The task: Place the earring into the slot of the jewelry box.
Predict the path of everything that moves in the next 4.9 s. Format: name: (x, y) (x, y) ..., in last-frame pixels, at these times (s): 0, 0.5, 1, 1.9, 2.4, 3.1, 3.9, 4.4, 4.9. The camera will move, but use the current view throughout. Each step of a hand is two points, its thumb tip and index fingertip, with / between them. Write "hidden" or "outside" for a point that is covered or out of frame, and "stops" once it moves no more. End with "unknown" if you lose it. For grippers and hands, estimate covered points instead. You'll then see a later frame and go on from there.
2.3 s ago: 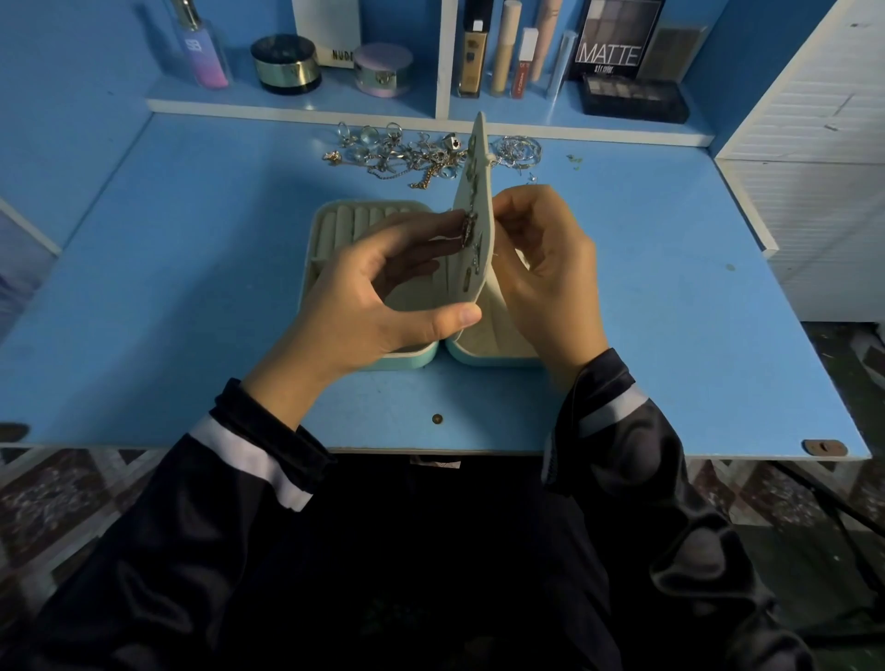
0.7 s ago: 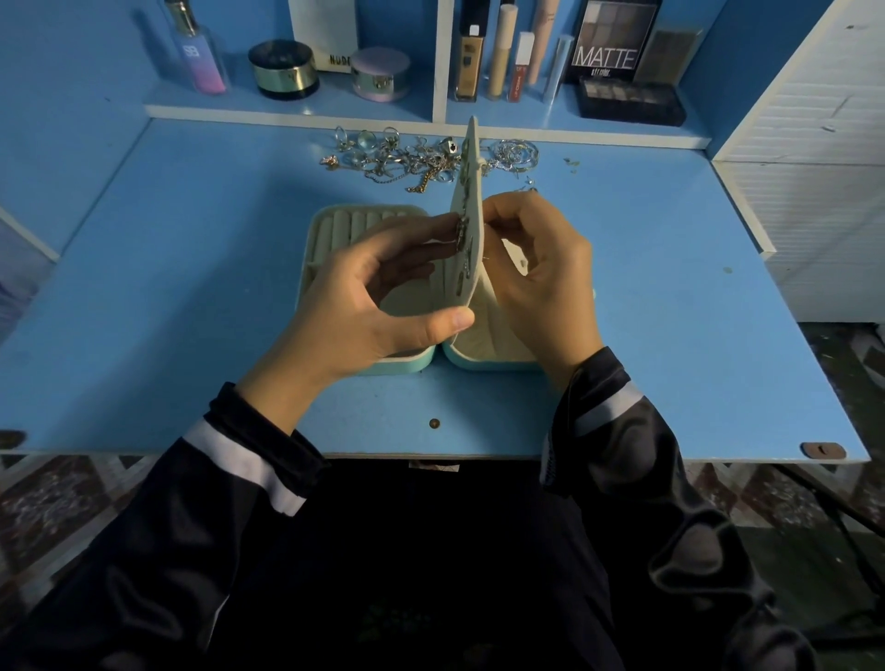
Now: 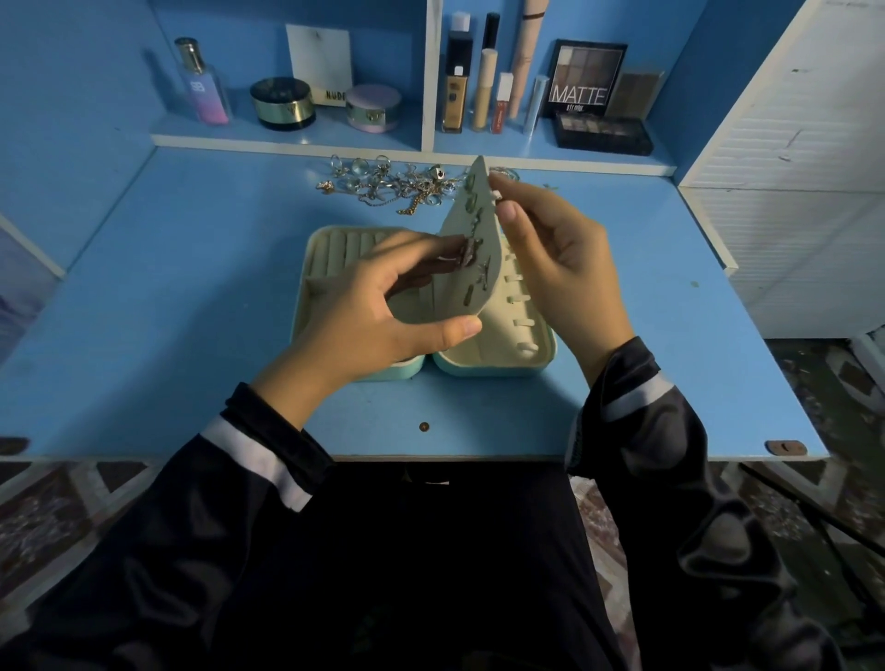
cream perforated earring panel of the jewelry box: (469, 249) (491, 268) (492, 295) (491, 297) (491, 297) (491, 297) (491, 297) (491, 297) (495, 290)
small stud earring: hidden hidden hidden (518, 208) (517, 211) (520, 197) (490, 213) (487, 235) (490, 254)
left hand: (476, 323)/(471, 246) (485, 281)/(485, 250) (501, 309)/(506, 260) (508, 203)/(513, 204) (515, 209)/(519, 202) (513, 194)/(515, 194) (484, 216)/(493, 209) (482, 239)/(481, 233) (488, 255)/(495, 248)
right hand: (506, 204)/(493, 185) (539, 238)/(524, 214) (547, 293)/(535, 266) (564, 224)/(564, 220) (561, 195)/(557, 193) (564, 194)/(557, 195) (536, 233)/(527, 234) (533, 240)/(525, 238) (536, 228)/(530, 220)

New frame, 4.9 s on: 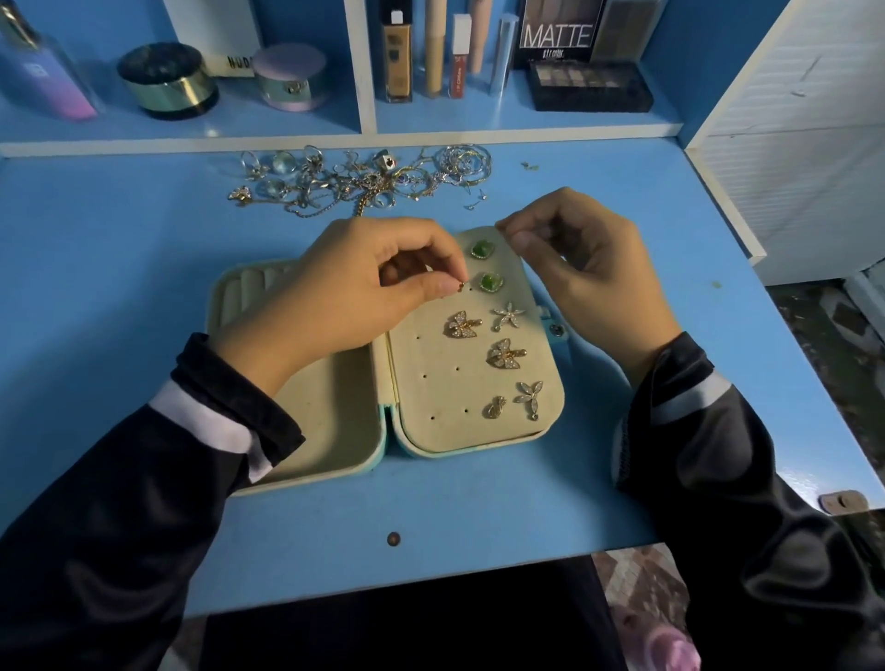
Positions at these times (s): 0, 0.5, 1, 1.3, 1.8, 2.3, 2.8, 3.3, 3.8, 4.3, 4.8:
cream perforated earring panel of the jewelry box: (470, 343) (474, 338) (474, 337) (474, 337) (473, 338) (474, 336) (473, 334) (467, 337) (439, 326) (411, 321) (388, 310)
left hand: (457, 286)/(466, 279) (453, 288)/(465, 281) (451, 290)/(463, 285) (448, 288)/(461, 287) (452, 281)/(462, 282) (460, 273)/(462, 270) (447, 272)/(462, 254) (492, 400)/(450, 256) (463, 437)/(430, 244) (442, 423)/(407, 250) (412, 421)/(383, 246)
right hand: (519, 238)/(509, 232) (520, 232)/(511, 227) (518, 230)/(513, 225) (518, 232)/(515, 223) (517, 232)/(513, 225) (519, 231)/(515, 227) (522, 227)/(521, 222) (511, 222)/(506, 220) (479, 207)/(474, 208) (442, 234)/(436, 236) (422, 247)/(412, 242)

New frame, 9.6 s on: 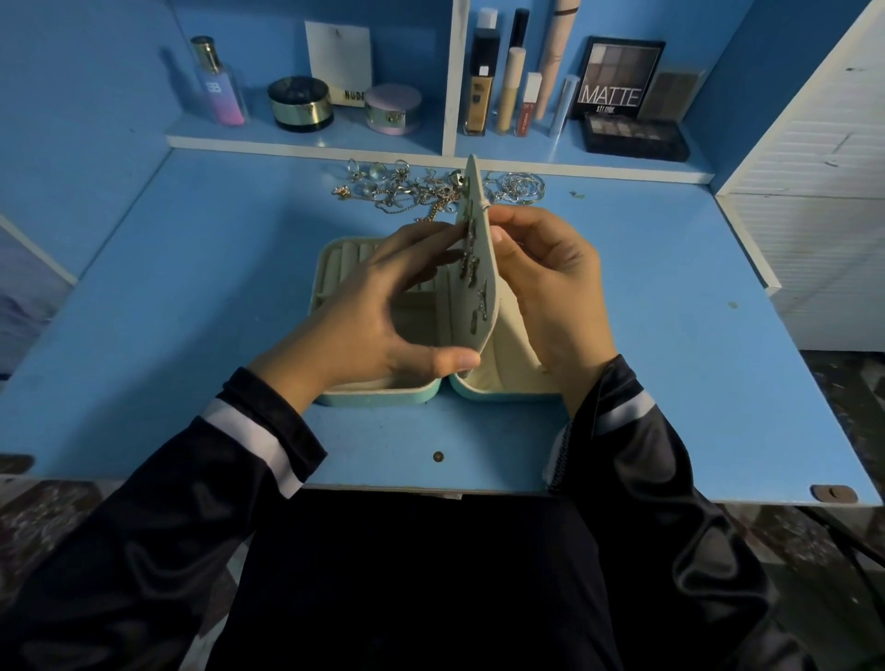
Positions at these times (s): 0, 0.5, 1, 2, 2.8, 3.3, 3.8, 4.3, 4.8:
cream perforated earring panel of the jewelry box: (473, 263) (494, 274) (518, 298) (514, 317) stops
small stud earring: hidden hidden hidden hidden (515, 250) (515, 250) (515, 250) (513, 273) (511, 303)
tiny clear earring back: (581, 195) (581, 195) (581, 195) (581, 195) hidden hidden hidden hidden (570, 262)
left hand: (474, 353)/(468, 234) (485, 272)/(491, 206) (509, 297)/(513, 231) (511, 254)/(518, 254) (524, 226)/(531, 219) (521, 225)/(523, 221) (518, 216)/(520, 217) (511, 207)/(517, 206) (493, 274)/(494, 272)
right hand: (489, 238)/(483, 221) (520, 204)/(505, 178) (565, 253)/(551, 228) (571, 262)/(561, 259) (597, 199)/(589, 192) (595, 197)/(583, 196) (593, 196)/(590, 194) (603, 197)/(595, 199) (584, 258)/(574, 261)

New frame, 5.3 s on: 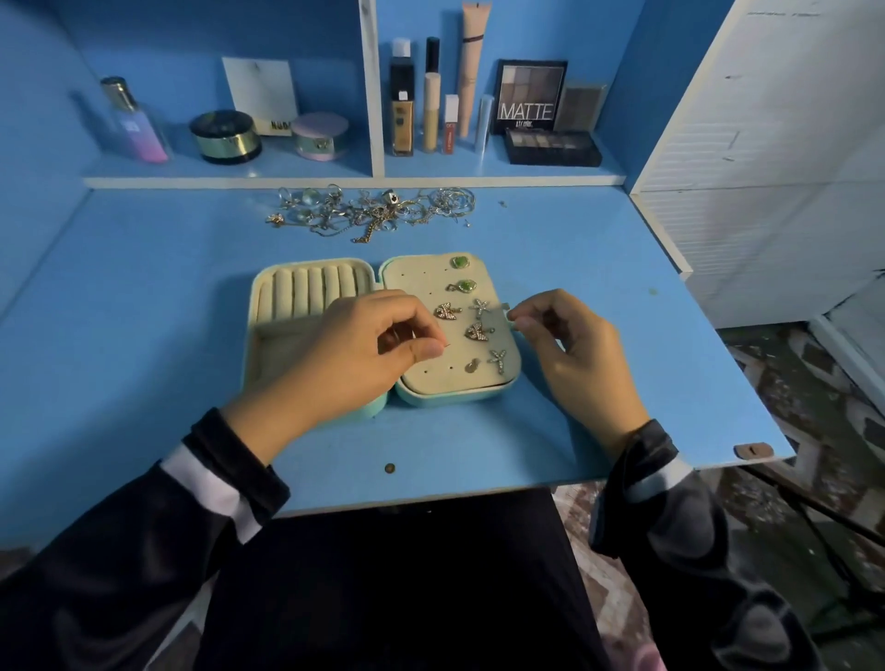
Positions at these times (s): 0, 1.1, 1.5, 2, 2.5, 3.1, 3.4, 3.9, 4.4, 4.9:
cream perforated earring panel of the jewelry box: (451, 324) (453, 309) (451, 308) (447, 301) (440, 294) (409, 274) (401, 274) (396, 275) stops
left hand: (441, 345)/(442, 343) (439, 352)/(445, 351) (439, 355)/(437, 353) (429, 357)/(433, 345) (437, 370)/(424, 343) (407, 359)/(392, 347) (404, 364)/(395, 348) (406, 368)/(399, 349) stops
right hand: (522, 319)/(516, 320) (524, 315)/(517, 312) (521, 309)/(514, 307) (518, 300)/(511, 303) (507, 288)/(501, 287) (468, 314)/(469, 313) (436, 344)/(440, 335) (428, 351)/(430, 342) (421, 352)/(422, 341) (421, 351)/(422, 342)

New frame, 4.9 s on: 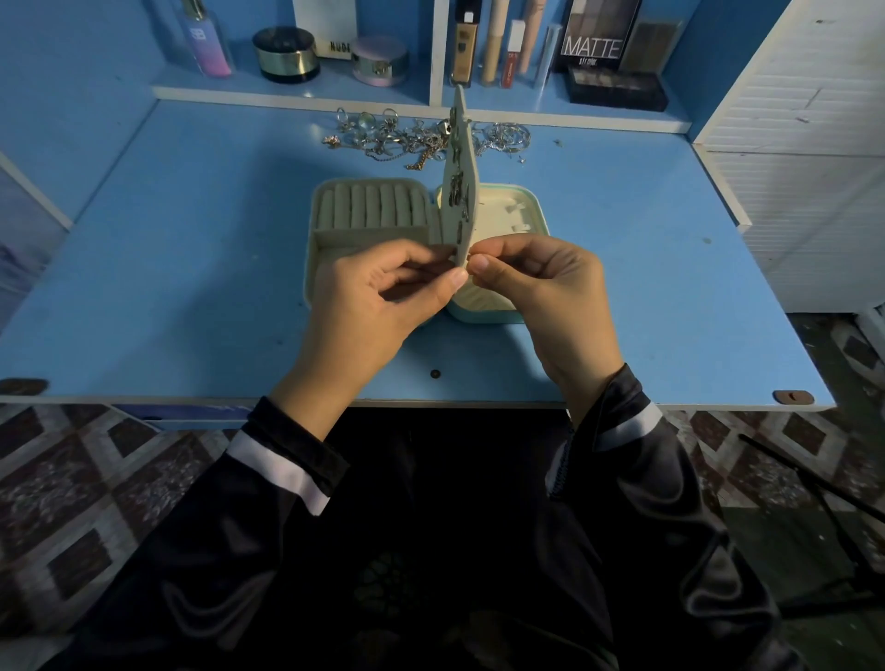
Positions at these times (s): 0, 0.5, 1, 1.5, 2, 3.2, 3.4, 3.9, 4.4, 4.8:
cream perforated earring panel of the jewelry box: (459, 180) (458, 180) (458, 179) (457, 180) (457, 181) (475, 183) (482, 188) (503, 215) (500, 248) (501, 246)
left hand: (465, 274)/(462, 255) (462, 275)/(463, 253) (463, 273)/(461, 254) (461, 275)/(461, 253) (461, 274)/(460, 252) (471, 277)/(467, 256) (477, 277)/(472, 251) (492, 255)/(488, 216) (500, 276)/(493, 226) (494, 274)/(495, 224)
right hand: (475, 265)/(477, 255) (470, 260)/(471, 254) (468, 260)/(470, 255) (469, 262)/(464, 256) (471, 260)/(465, 253) (518, 162)/(500, 143) (521, 169)/(507, 140) (569, 217)/(548, 184) (564, 276)/(554, 239) (564, 271)/(554, 242)

